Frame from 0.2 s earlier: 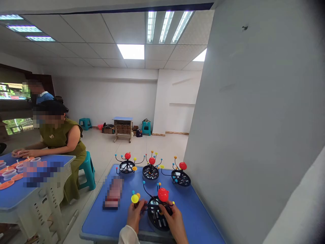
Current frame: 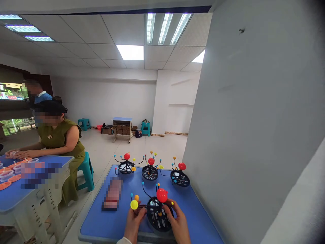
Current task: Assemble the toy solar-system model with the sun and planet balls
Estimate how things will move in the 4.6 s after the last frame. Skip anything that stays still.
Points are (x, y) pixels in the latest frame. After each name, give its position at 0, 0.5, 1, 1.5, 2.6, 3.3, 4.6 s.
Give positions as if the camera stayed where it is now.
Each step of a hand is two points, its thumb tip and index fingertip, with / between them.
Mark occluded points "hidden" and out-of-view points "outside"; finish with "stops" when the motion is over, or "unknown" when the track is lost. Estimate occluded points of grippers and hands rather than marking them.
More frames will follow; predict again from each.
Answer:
left hand: (145, 204)/(141, 201) (145, 214)/(141, 212) (151, 223)/(145, 209) (150, 224)/(138, 206) unknown
right hand: (163, 203)/(162, 199) (166, 203)/(164, 201) (165, 207)/(161, 201) (161, 200)/(156, 194) (170, 217)/(167, 212) (173, 239)/(163, 210) unknown

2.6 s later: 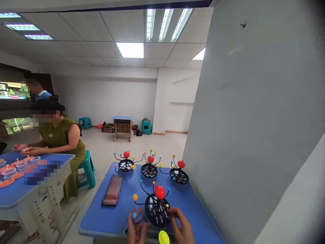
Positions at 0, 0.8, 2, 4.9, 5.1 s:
right hand: (168, 212)/(166, 208) (171, 233)/(161, 206) unknown

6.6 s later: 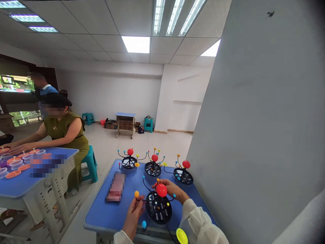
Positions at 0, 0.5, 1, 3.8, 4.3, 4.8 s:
black solar-system model with red sun: (159, 204) (159, 204) (153, 197) stops
left hand: (140, 197)/(142, 195) (141, 221)/(143, 208) (148, 210)/(144, 193) unknown
right hand: (155, 186)/(155, 188) (171, 207)/(167, 197) (161, 218)/(157, 205) (192, 176)/(183, 166) (191, 179)/(184, 168) (178, 179)/(177, 182)

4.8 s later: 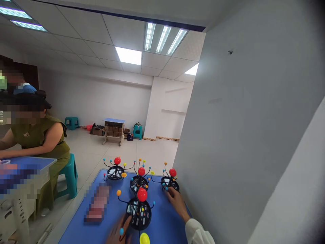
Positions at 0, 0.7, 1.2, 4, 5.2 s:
right hand: (165, 188)/(163, 191) (176, 197)/(175, 191) (167, 201)/(160, 194) (154, 207)/(150, 207) (153, 207)/(149, 209)

